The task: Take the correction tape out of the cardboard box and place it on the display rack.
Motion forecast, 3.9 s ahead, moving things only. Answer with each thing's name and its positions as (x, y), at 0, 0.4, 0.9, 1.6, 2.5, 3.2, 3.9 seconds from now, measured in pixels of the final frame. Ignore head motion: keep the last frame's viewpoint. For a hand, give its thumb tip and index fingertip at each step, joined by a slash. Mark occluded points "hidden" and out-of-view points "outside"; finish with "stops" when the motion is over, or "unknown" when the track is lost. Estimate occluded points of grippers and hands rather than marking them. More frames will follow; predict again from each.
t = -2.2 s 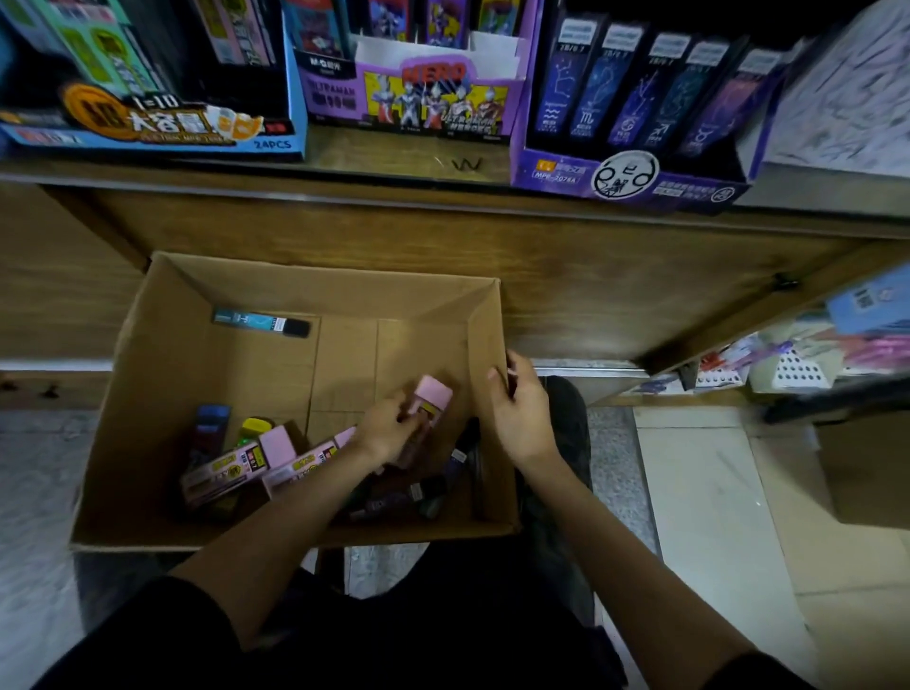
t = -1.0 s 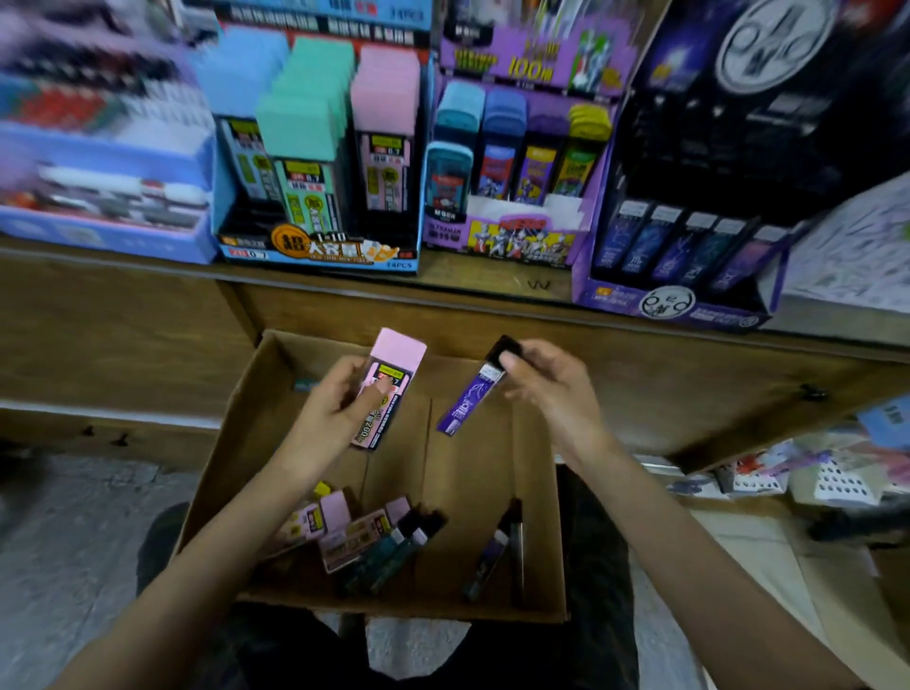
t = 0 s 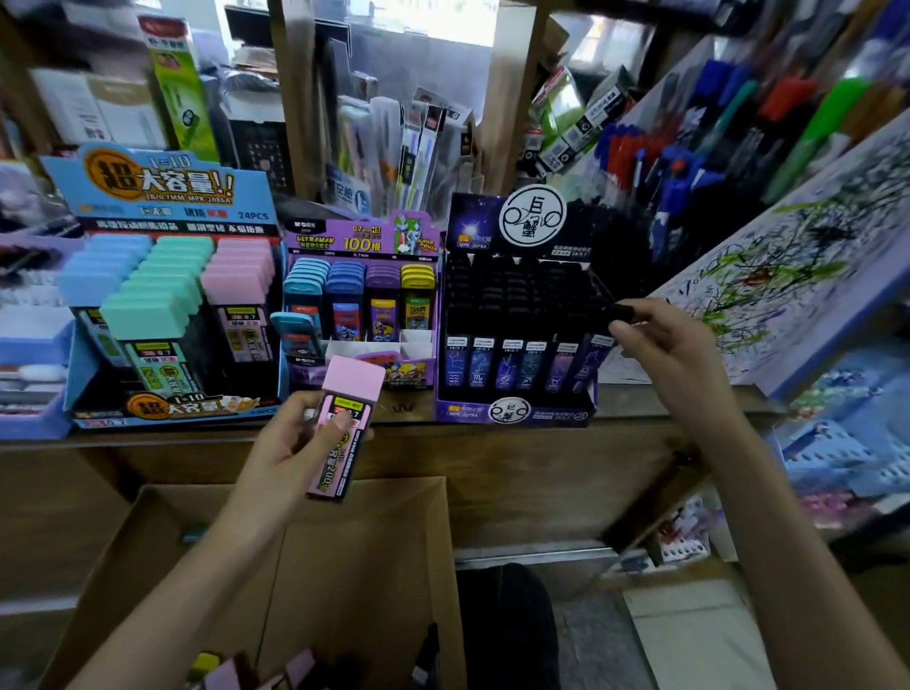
pink-capped wide refill case: (341, 427) (352, 433) (306, 414) (238, 331) (247, 346) stops
pink-capped wide refill case: (220, 679) (220, 679) (220, 679) (220, 679) (220, 679) (220, 679) outside
blue-capped red cartoon refill case: (149, 678) (149, 678) (149, 678) (149, 678) (149, 678) (149, 678) (213, 648)
light blue slim refill case: (192, 538) (192, 538) (192, 538) (192, 538) (192, 538) (224, 595) (327, 566)
open cardboard box: (277, 605) (277, 605) (277, 605) (277, 605) (255, 642) (293, 632) (295, 634)
left hand: (345, 415)/(351, 400) (358, 420)/(361, 409) (301, 411)/(312, 391) (171, 426)/(138, 387) (94, 563)/(73, 529) (98, 611)/(111, 583) (120, 611)/(129, 569)
right hand: (611, 325)/(603, 311) (596, 337)/(614, 318) (344, 374)/(346, 353) (225, 305)/(224, 286) (249, 514)/(243, 507) (257, 613)/(242, 589) outside/(193, 678)

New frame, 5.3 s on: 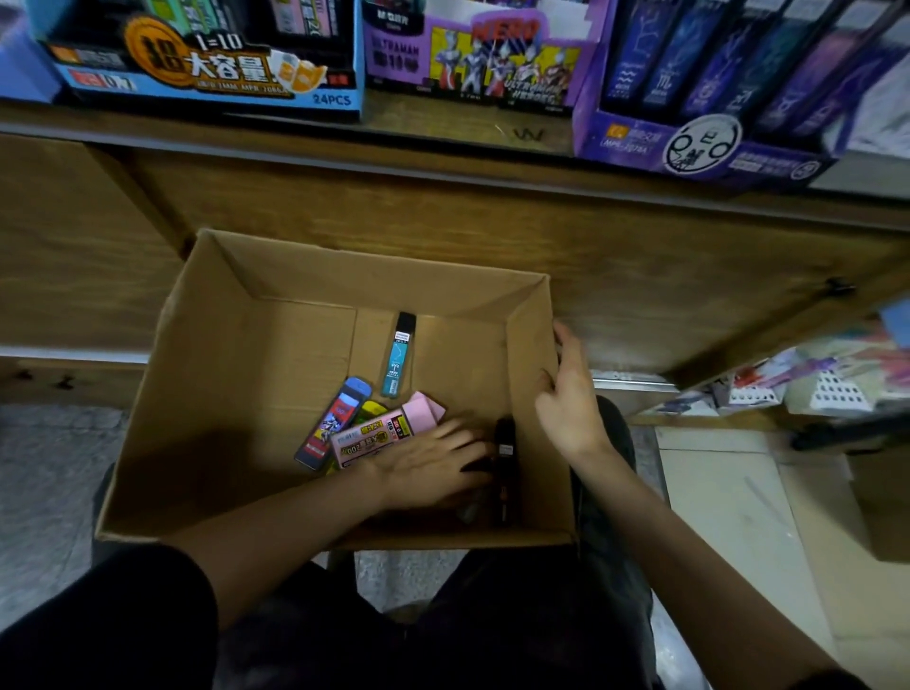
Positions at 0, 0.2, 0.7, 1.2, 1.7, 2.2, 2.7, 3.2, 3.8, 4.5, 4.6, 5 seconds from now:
pink-capped wide refill case: (384, 432) (383, 433) (387, 390) (377, 400) (367, 395) (372, 355) (407, 333) (470, 299) (541, 122) (456, 77) (453, 70) (446, 65)
black and red slim refill case: hidden hidden (457, 418) (458, 396) (459, 373) (460, 348) (473, 313) (553, 287) (866, 62) (679, 12) (685, 0) (648, 51)
blue-violet slim refill case: hidden hidden (435, 415) (441, 418) (443, 425) (455, 409) (434, 350) (503, 329) (592, 132) (493, 93) (493, 82) (487, 77)
blue-capped red cartoon refill case: (333, 423) (333, 423) (327, 415) (344, 398) (338, 402) (349, 391) (396, 401) (447, 377) (505, 221) (426, 196) (423, 191) (420, 186)
dark green slim refill case: hidden hidden (395, 493) (403, 466) stops
left hand: (457, 495)/(481, 477) (476, 516)/(502, 499) (430, 453)/(449, 417) (376, 430)/(331, 378) (367, 417)/(357, 403) (371, 375)/(368, 358) (434, 372)/(422, 344) (509, 354)/(486, 312) (599, 158)/(555, 107) (499, 123)/(466, 72) (496, 117)/(466, 62) (493, 104)/(461, 60)
right hand: (538, 378)/(553, 320) (536, 380)/(551, 320) (527, 385)/(521, 331) (413, 409)/(445, 397) (425, 414)/(436, 402) (439, 377)/(449, 357) (450, 321)/(447, 304) (522, 296)/(529, 263) (854, 43)/outside (668, 6)/(670, 9) (671, 3)/(683, 4) (642, 38)/(651, 49)

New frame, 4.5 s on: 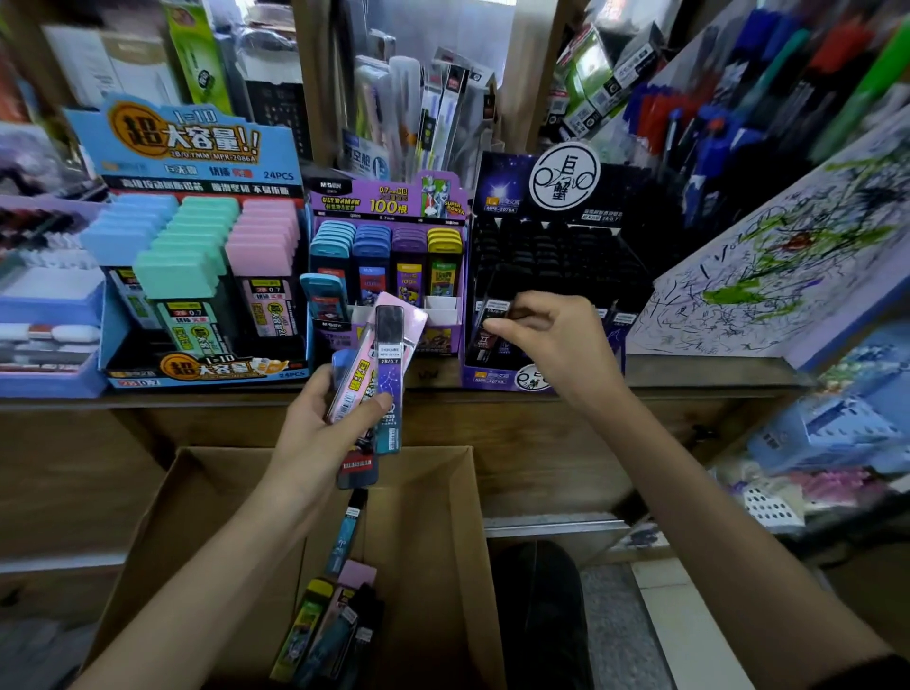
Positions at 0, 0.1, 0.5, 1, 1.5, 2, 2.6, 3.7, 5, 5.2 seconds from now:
pink-capped wide refill case: (370, 363) (367, 361) (362, 360) (361, 359) (384, 359) (395, 375) (405, 382) (278, 283) (268, 300) (268, 300)
blue-violet slim refill case: (388, 380) (387, 376) (382, 375) (386, 372) (439, 365) (513, 328) (509, 337) hidden (514, 336) (514, 336)
blue-capped red cartoon refill case: (355, 431) (353, 429) (351, 428) (357, 428) (361, 433) (364, 444) (374, 453) (164, 431) (265, 404) (335, 327)
left hand: (390, 403)/(374, 364) (387, 401)/(372, 362) (383, 398)/(369, 360) (385, 397)/(373, 354) (371, 375)/(379, 356) (381, 386)/(391, 365) (395, 394)/(401, 372) (126, 373)/(163, 370) (247, 345)/(267, 350) (291, 341)/(292, 329)
right hand: (486, 322)/(488, 322) (486, 321)/(492, 323) (480, 330)/(491, 329) (477, 321)/(493, 336) (446, 346)/(447, 343) (518, 306)/(522, 293) (513, 321)/(521, 310) (282, 251)/(287, 248) (254, 332)/(236, 326) (335, 270)/(321, 259)

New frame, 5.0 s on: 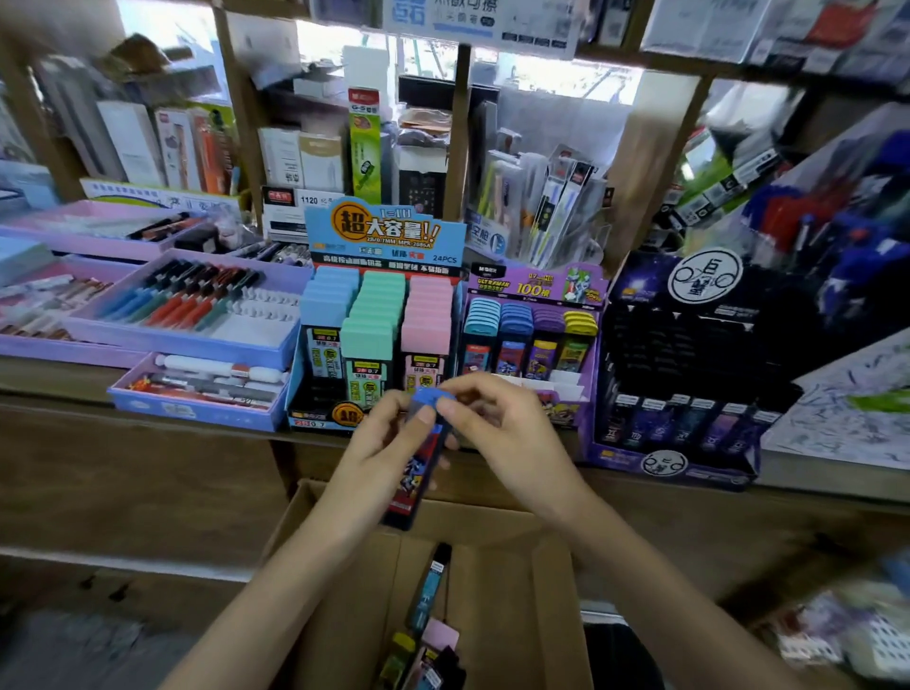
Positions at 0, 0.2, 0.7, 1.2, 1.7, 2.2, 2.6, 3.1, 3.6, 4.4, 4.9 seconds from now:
blue-capped red cartoon refill case: (417, 458) (484, 394) (513, 345) (513, 348) stops
yellow-capped cartoon refill case: (395, 662) (395, 662) (395, 662) (395, 662) (395, 662) (396, 674) (409, 675) (408, 628) (436, 590) (385, 471) (201, 444)
dark green slim refill case: outside outside outside outside outside outside outside (453, 670) (478, 595) (530, 447) (352, 351)
teal slim refill case: outside outside outside outside outside outside outside (442, 631) (460, 572) (409, 456) (230, 429)
left hand: (433, 410)/(443, 415) (462, 408)/(462, 397) (484, 431)/(485, 386) (478, 451)/(485, 418) (398, 663)/(393, 636) outside/(390, 642) outside/(401, 677) (419, 625)/(427, 620) (469, 608)/(464, 576) (407, 475)/(409, 462) (237, 446)/(241, 446)
right hand: (437, 399)/(425, 393) (510, 352)/(508, 345) (528, 314)/(523, 299) (519, 337)/(519, 312) (475, 617)/(466, 605) (431, 684)/(452, 651) (434, 689)/(446, 653) (455, 608)/(460, 604) (472, 536)/(473, 520) (545, 409)/(541, 394) (369, 311)/(365, 283)

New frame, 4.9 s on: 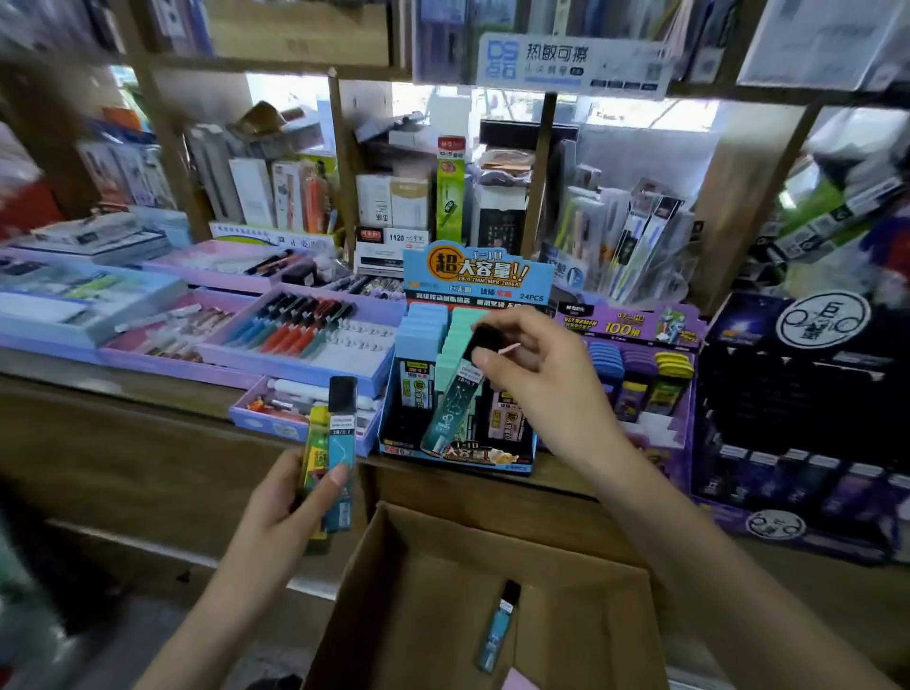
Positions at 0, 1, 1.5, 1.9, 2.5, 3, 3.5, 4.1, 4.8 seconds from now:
yellow-capped cartoon refill case: (316, 467) (558, 465) (576, 478) (580, 486) (757, 532) (735, 546) (706, 548) (728, 496) (673, 389)
dark green slim refill case: (461, 391) (828, 468) (827, 481) (799, 482) (791, 484) stops
teal slim refill case: (340, 454) (575, 458) (592, 473) (596, 482) (798, 532) outside (839, 497) (830, 495) (820, 494)
left hand: (343, 470)/(345, 470) (559, 469)/(562, 459) (581, 486)/(576, 474) (585, 497)/(581, 482) (779, 552)/(762, 529) (736, 534)/(743, 544) (714, 539)/(714, 547) (741, 492)/(742, 487) (582, 440)/(572, 402)
right hand: (470, 351)/(472, 327) (818, 435)/(819, 407) (830, 446)/(830, 415) (800, 457)/(802, 419) (789, 499)/(794, 488) outside (842, 480)/(850, 467) (824, 451)/(819, 422) (676, 364)/(677, 355)

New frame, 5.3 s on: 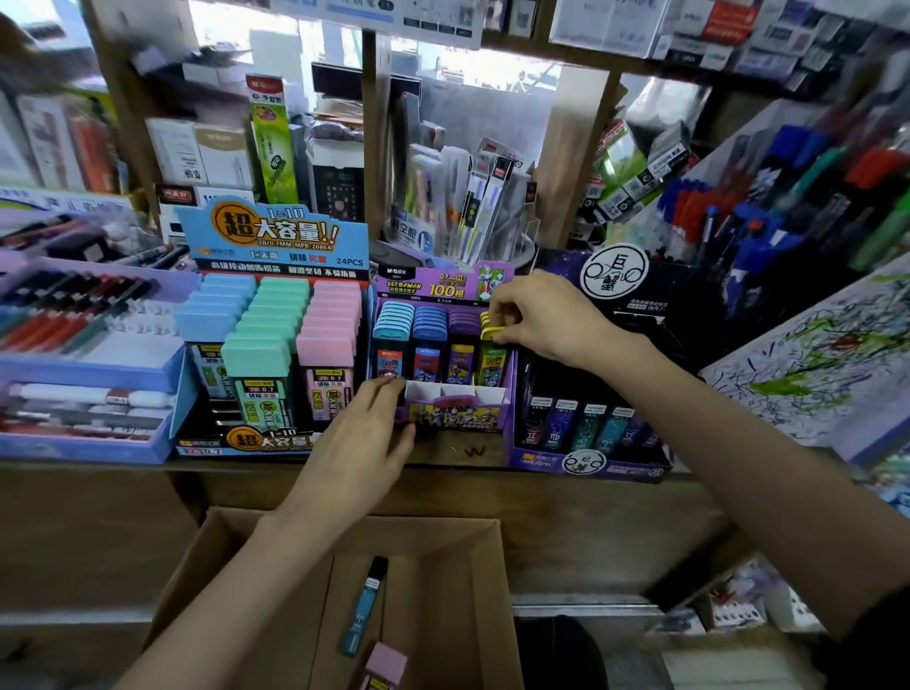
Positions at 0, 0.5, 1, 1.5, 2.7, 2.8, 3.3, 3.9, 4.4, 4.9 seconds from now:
pink-capped wide refill case: (382, 669) (382, 669) (382, 669) outside (390, 591) (386, 577) (382, 522) (310, 379) (320, 394) (320, 391)
light blue slim refill case: (364, 605) (364, 605) (364, 605) (364, 605) (357, 558) (354, 567) (350, 487) (207, 494) (211, 501) (246, 457)
left hand: (415, 417)/(405, 365) (415, 414)/(406, 356) (321, 624)/(335, 582) outside/(320, 671) (374, 579)/(368, 571) (376, 578)/(372, 566) (375, 521)/(370, 499) (210, 490)/(220, 494) (220, 495)/(222, 499) (256, 451)/(258, 455)
right hand: (489, 336)/(493, 319) (492, 336)/(491, 308) (434, 581)/(433, 570) outside/(396, 656) (401, 586)/(397, 568) (396, 572)/(392, 553) (408, 478)/(402, 478) (326, 353)/(327, 340) (337, 369)/(336, 357) (330, 371)/(335, 324)

